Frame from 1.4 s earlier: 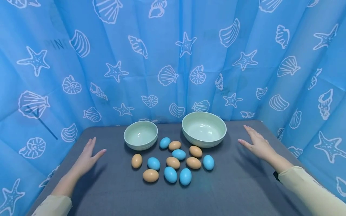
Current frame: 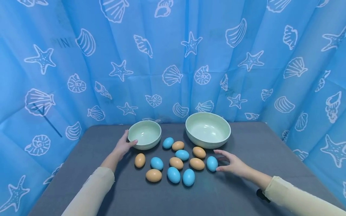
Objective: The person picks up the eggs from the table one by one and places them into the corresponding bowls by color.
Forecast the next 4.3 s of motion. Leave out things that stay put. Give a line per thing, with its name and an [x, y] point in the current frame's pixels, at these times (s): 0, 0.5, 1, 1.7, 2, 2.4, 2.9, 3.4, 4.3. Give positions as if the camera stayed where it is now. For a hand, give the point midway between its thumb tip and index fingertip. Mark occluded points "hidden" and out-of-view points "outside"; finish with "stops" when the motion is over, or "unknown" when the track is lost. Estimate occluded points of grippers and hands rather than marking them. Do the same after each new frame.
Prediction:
blue egg: [212, 164] [212, 164] [212, 164] [212, 162] [213, 158] [211, 155] [203, 152] [197, 149] [187, 143]
right hand: [218, 160] [214, 161] [214, 163] [215, 161] [216, 157] [214, 153] [207, 151] [201, 147] [191, 141]

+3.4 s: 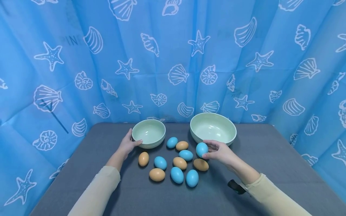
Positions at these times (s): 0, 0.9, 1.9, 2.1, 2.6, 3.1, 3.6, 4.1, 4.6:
blue egg: [202, 150] [191, 144] [179, 135] [176, 134] [167, 132] [157, 131] [150, 130] [145, 130] [140, 134]
right hand: [205, 148] [195, 141] [184, 133] [181, 132] [171, 129] [163, 129] [156, 127] [151, 128] [146, 133]

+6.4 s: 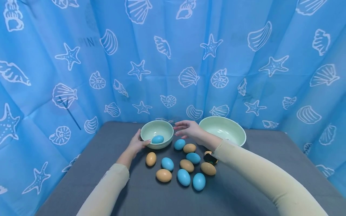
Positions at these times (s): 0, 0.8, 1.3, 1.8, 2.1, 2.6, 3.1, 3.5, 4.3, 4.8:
blue egg: [199, 182] [199, 182] [199, 182] [199, 182] [199, 182] [198, 182] [197, 183] [197, 182] [194, 168] [189, 154]
right hand: [179, 128] [197, 146] [201, 162] [202, 171] [201, 175] [199, 181] [198, 183] [197, 182] [195, 167] [190, 153]

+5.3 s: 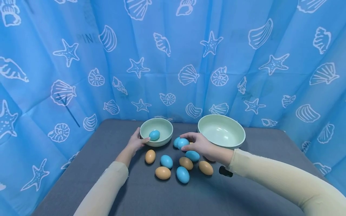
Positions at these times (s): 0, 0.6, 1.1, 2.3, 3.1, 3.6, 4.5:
blue egg: [183, 144] [178, 140] [174, 137] [164, 133] [157, 135] [156, 134] [156, 132]
right hand: [183, 142] [178, 138] [175, 135] [165, 131] [159, 135] [158, 135] [158, 138]

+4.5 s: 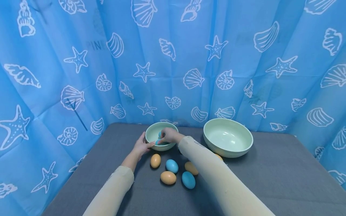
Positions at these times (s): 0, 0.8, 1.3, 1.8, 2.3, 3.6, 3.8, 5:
blue egg: [183, 147] [183, 147] [183, 147] [183, 147] [183, 147] [184, 144] [185, 142] [173, 133]
right hand: [163, 142] [168, 132] [174, 129] [182, 133] [186, 141] [187, 142] [187, 140] [176, 130]

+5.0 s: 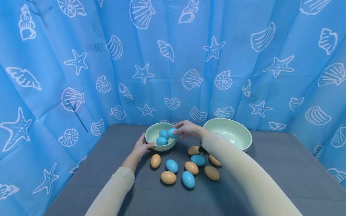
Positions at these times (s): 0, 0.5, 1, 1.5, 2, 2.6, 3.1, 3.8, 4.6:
blue egg: [172, 133] [166, 135] [163, 140] [162, 141] stops
right hand: [176, 130] [170, 132] [166, 137] [166, 140] [166, 142] [170, 134] [182, 132] [194, 138] [200, 152]

